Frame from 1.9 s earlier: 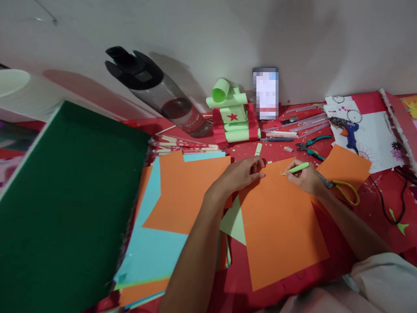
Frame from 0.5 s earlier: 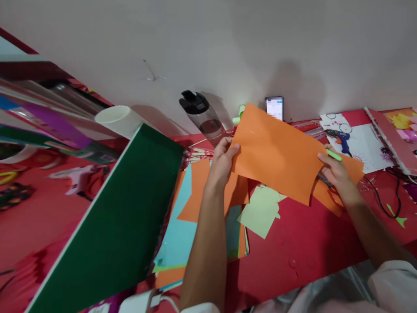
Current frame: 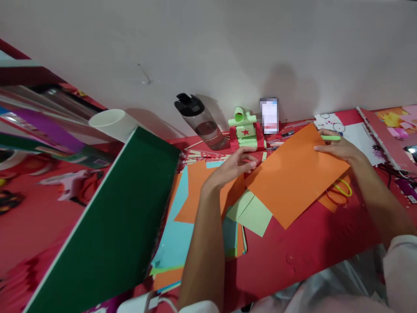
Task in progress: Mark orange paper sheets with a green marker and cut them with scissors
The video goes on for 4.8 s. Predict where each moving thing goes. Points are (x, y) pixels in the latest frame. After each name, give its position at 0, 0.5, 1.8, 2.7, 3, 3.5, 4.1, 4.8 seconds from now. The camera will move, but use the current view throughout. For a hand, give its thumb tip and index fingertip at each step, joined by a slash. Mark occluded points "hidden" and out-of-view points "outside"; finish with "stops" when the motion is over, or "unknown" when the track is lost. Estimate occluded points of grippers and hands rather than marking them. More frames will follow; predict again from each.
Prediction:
large orange paper sheet: (296, 174) (291, 178) (280, 170) stops
green marker: (330, 137) (285, 137) (290, 187) (289, 185) (290, 186) (289, 181) (288, 181) (287, 176)
left hand: (258, 163)/(256, 153) (269, 175)/(266, 177) (260, 170)/(252, 172) stops
right hand: (313, 148)/(314, 141) (281, 148)/(278, 142) (282, 191)/(283, 191) (282, 187)/(282, 188) (282, 188)/(283, 190) (282, 184)/(281, 183) (282, 184)/(282, 184) (280, 178)/(281, 178)

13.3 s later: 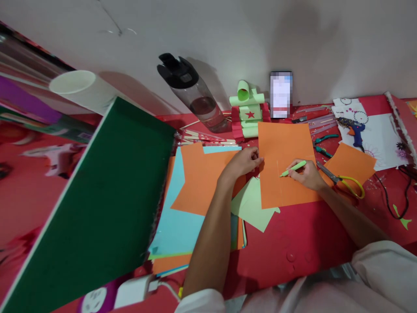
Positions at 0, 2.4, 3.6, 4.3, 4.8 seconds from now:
large orange paper sheet: (288, 163) (278, 163) (267, 173) stops
green marker: (294, 169) (323, 133) (295, 181) stops
left hand: (262, 160)/(256, 160) (249, 156)/(243, 147) (245, 154)/(238, 152) stops
right hand: (286, 171)/(288, 173) (314, 145)/(320, 139) (285, 185)/(289, 185) stops

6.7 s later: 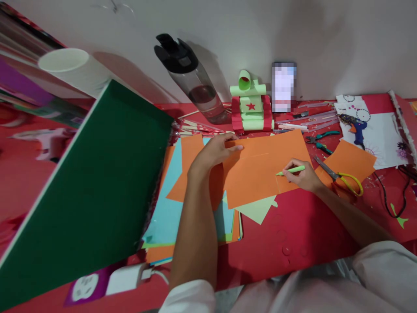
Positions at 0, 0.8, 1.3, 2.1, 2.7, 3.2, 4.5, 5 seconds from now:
green marker: (292, 170) (291, 167) (291, 167) (290, 162) (291, 162) (289, 158) (289, 158) (287, 155)
right hand: (282, 172)/(286, 173) (281, 167)/(284, 170) (282, 168)/(285, 170) (281, 163)/(283, 166) (282, 162)/(285, 165) (280, 159)/(283, 161) (280, 158)/(283, 162) (281, 155)/(280, 155)

